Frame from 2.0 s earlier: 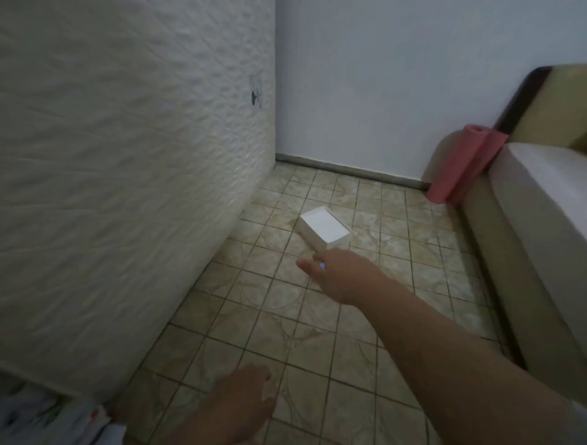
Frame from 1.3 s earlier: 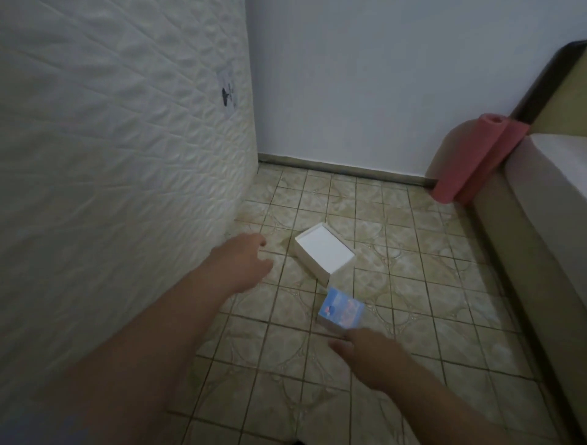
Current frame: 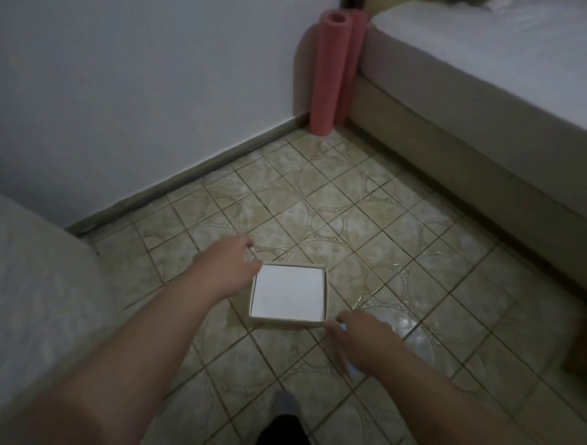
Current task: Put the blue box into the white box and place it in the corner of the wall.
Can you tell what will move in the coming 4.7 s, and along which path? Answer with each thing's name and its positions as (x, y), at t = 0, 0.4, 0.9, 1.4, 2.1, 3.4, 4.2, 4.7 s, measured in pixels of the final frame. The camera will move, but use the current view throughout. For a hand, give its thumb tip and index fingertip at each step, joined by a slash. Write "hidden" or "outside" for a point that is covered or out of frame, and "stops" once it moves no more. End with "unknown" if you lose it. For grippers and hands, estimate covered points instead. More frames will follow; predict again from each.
white cardboard box: (288, 294) (288, 294) (288, 294) (287, 296) (266, 248) (144, 217) (153, 223) (153, 223)
left hand: (262, 255)/(252, 236) (259, 271)/(255, 255) (259, 284)/(248, 261) (257, 284)/(254, 264) (227, 243)/(222, 222) (108, 227)/(97, 215) (149, 199)/(133, 185) (274, 204)/(271, 182)
right hand: (327, 326)/(327, 318) (325, 251)/(339, 232) (315, 287)/(325, 267) (327, 294)/(324, 276) (306, 238)/(306, 221) (173, 196)/(167, 183) (193, 184)/(199, 170) (307, 215)/(324, 207)

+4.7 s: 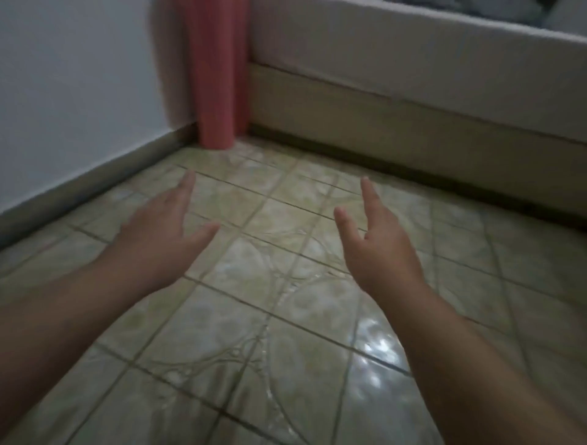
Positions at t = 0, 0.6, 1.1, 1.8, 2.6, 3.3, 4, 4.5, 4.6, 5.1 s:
blue printed box: (540, 444) (540, 444) outside (432, 326) outside outside outside stops
left hand: (219, 219)/(189, 165) (493, 377)/(470, 326) outside/(479, 376) (417, 327)/(391, 282) unknown
right hand: (340, 205)/(367, 171) outside outside (463, 337)/(472, 313) outside outside outside outside outside unknown

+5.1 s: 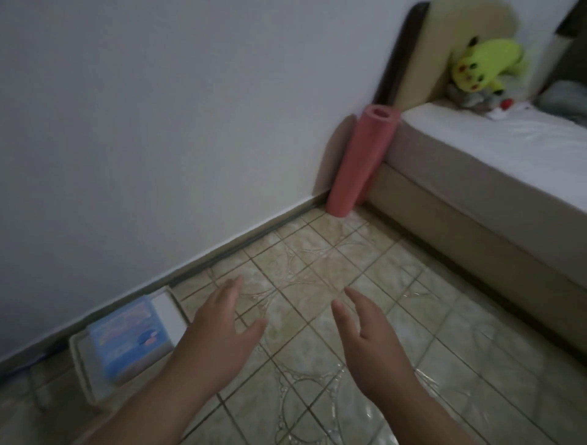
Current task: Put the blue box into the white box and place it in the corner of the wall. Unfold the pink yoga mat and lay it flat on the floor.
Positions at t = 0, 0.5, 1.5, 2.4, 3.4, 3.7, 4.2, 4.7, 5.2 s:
pink yoga mat: (362, 161) (362, 161) (362, 161) (361, 154) (357, 190) (375, 193) (441, 217) (509, 249) (532, 352)
left hand: (265, 311)/(241, 265) (513, 235)/(449, 182) (458, 110)/(435, 97) (396, 114)/(385, 111) (372, 128)/(369, 117) (402, 123)/(403, 113) (491, 139)/(493, 128) (576, 182)/outside outside
right hand: (338, 304)/(343, 279) outside/(546, 234) (491, 111)/(481, 126) (402, 87)/(405, 93) (392, 132)/(392, 132) (423, 129)/(423, 121) (522, 150)/(519, 138) outside outside

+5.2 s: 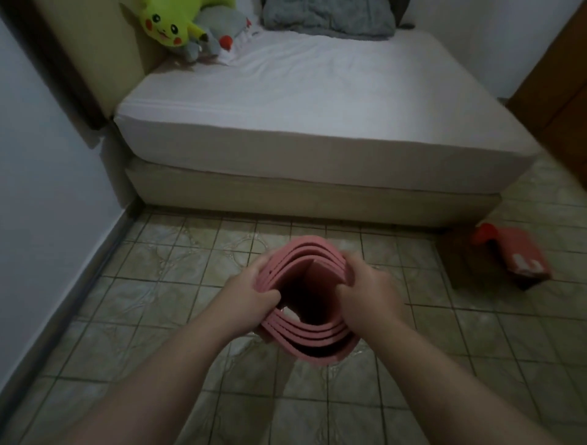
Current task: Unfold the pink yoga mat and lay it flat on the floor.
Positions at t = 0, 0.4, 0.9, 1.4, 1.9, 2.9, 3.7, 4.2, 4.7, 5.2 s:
pink yoga mat: (307, 299) (400, 385) (357, 414) (341, 403) (333, 394) (317, 403) (309, 395) (314, 392) (314, 389) (282, 391)
left hand: (280, 295)/(285, 243) (363, 375)/(373, 318) outside/(340, 397) outside/(340, 432) outside/(319, 424) (298, 435)/(284, 396) (310, 404)/(308, 386) (311, 423)/(296, 385) (309, 427)/(298, 384) (270, 433)/(257, 388)
right hand: (342, 283)/(334, 248) (428, 358)/(422, 317) outside/(363, 411) outside/(355, 436) outside/(338, 429) (302, 411)/(299, 397) (319, 423)/(331, 390) (336, 427)/(350, 388) (351, 419)/(371, 388) (313, 424)/(334, 390)

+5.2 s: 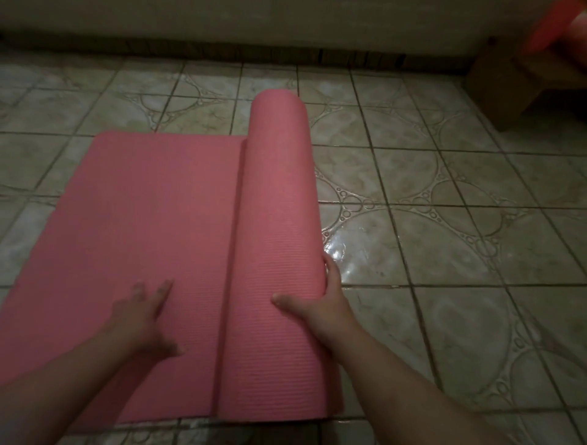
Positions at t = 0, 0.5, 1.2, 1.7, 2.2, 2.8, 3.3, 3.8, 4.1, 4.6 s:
pink yoga mat: (206, 257) (230, 261) (241, 258) (202, 269) (233, 269) (241, 265) (197, 263) (229, 267) (232, 262) (207, 273)
left hand: (190, 347)/(166, 273) (209, 317)/(181, 266) (259, 344)/(242, 275) (195, 355)/(176, 282) (242, 312)/(217, 274) (263, 344)/(243, 271) (197, 341)/(182, 268) (225, 317)/(215, 270) (257, 340)/(241, 271) (196, 356)/(186, 279)
right hand: (272, 303)/(320, 248) (370, 250)/(367, 237) (329, 275)/(371, 216) (274, 288)/(325, 226) (370, 250)/(381, 240) (358, 271)/(384, 251) (279, 272)/(338, 246) (394, 250)/(386, 245) (367, 265)/(389, 243) (325, 284)/(340, 254)

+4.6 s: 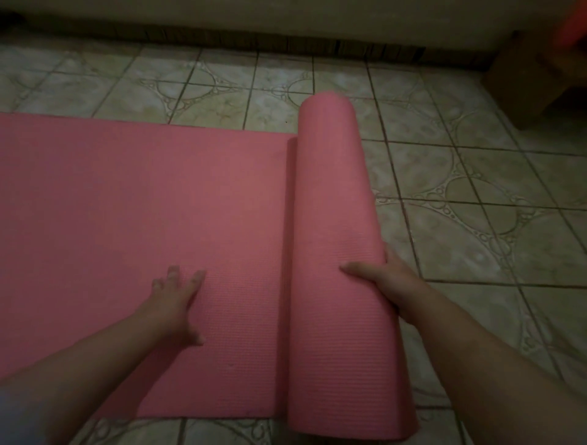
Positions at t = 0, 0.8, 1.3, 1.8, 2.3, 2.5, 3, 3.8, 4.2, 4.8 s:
pink yoga mat: (220, 257) (244, 257) (231, 255) (248, 260) (264, 258) (262, 255) (262, 261) (287, 258) (272, 255) (286, 256)
left hand: (206, 338)/(198, 264) (276, 328)/(263, 259) (249, 330)/(238, 257) (241, 329)/(231, 256) (283, 332)/(267, 258) (280, 332)/(264, 257) (251, 332)/(239, 255) (297, 327)/(268, 253) (250, 322)/(229, 249) (307, 304)/(288, 252)
right hand: (338, 272)/(353, 245) (376, 258)/(388, 243) (355, 267)/(377, 245) (416, 267)/(435, 255) (398, 275)/(414, 257) (397, 275)/(411, 258) (402, 276)/(426, 258) (429, 276)/(436, 256) (392, 275)/(397, 256) (419, 250)/(452, 241)

